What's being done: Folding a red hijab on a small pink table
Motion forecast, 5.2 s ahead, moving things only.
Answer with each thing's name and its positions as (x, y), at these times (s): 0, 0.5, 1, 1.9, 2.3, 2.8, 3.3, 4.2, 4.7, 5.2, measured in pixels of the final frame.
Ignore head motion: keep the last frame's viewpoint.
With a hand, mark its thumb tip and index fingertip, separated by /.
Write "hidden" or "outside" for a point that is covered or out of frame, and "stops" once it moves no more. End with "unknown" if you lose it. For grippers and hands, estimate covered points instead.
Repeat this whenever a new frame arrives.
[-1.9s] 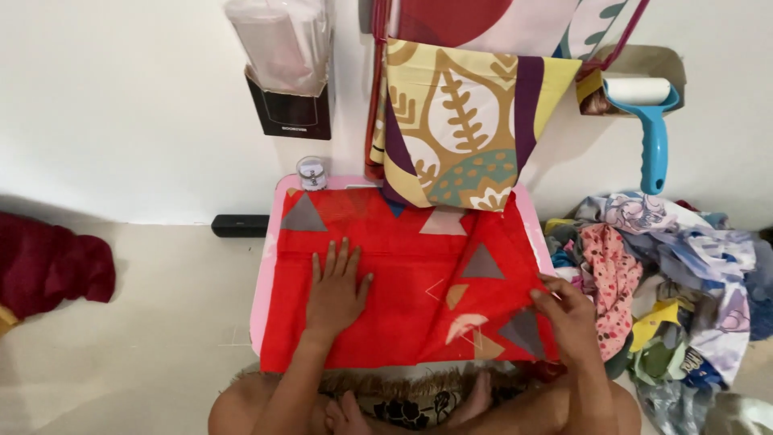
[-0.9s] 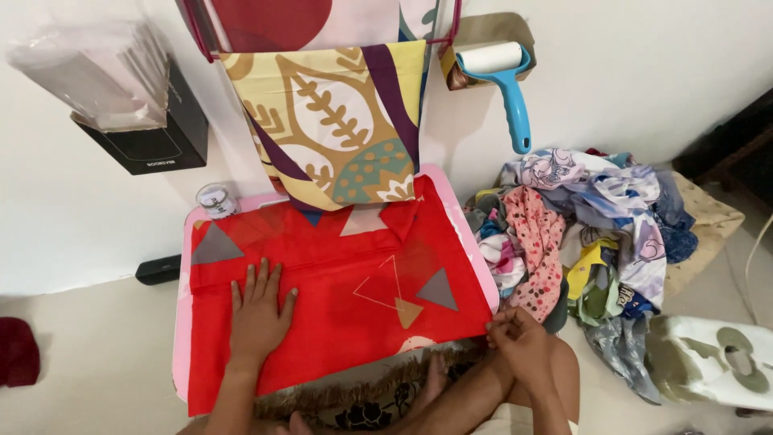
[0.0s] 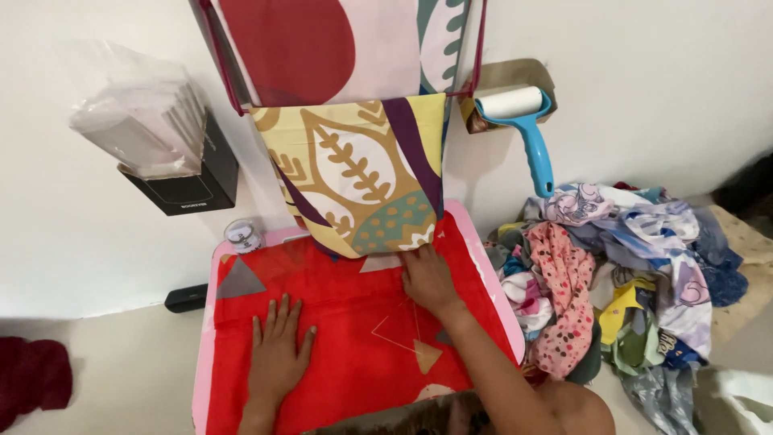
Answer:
red hijab with triangle pattern: (351, 330) (353, 323) (351, 328) (342, 335) (337, 338) (344, 328) (348, 329) stops
left hand: (313, 327)/(299, 298) (312, 326)/(298, 298) (268, 365)/(248, 339) outside outside outside outside (268, 373)/(229, 346) (236, 348)/(233, 313) (233, 327)/(237, 312)
right hand: (405, 266)/(399, 247) (437, 258)/(423, 254) (461, 288)/(452, 258) outside/(239, 432) (227, 432)/(221, 426) (209, 385)/(207, 346) (209, 396)/(208, 345) (425, 321)/(441, 282) (448, 299)/(440, 269) (453, 281)/(442, 272)

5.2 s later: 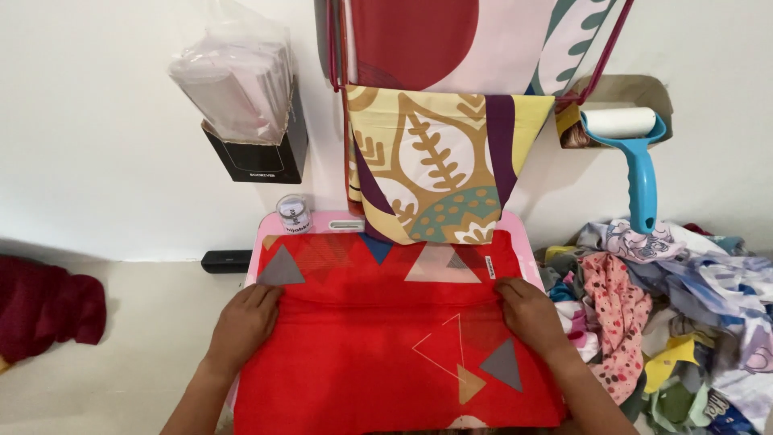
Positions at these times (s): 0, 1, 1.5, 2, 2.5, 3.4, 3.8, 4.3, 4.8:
red hijab with triangle pattern: (396, 325) (396, 336) (395, 342) (395, 345) (395, 345) (395, 345) (401, 346) (392, 349) (380, 346)
left hand: (276, 304)/(282, 290) (269, 332)/(278, 313) (259, 340)/(269, 322) (284, 331)/(292, 305) (350, 329)/(335, 291) (296, 289)/(271, 258) (271, 271)/(256, 263) (263, 273)/(257, 258) (266, 279)/(250, 247)
right hand: (505, 298)/(495, 287) (520, 320)/(510, 305) (528, 328)/(513, 314) (504, 320)/(492, 296) (445, 321)/(447, 286) (481, 287)/(491, 255) (405, 317)/(407, 276) (273, 338)/(274, 293) (315, 257)/(309, 275)

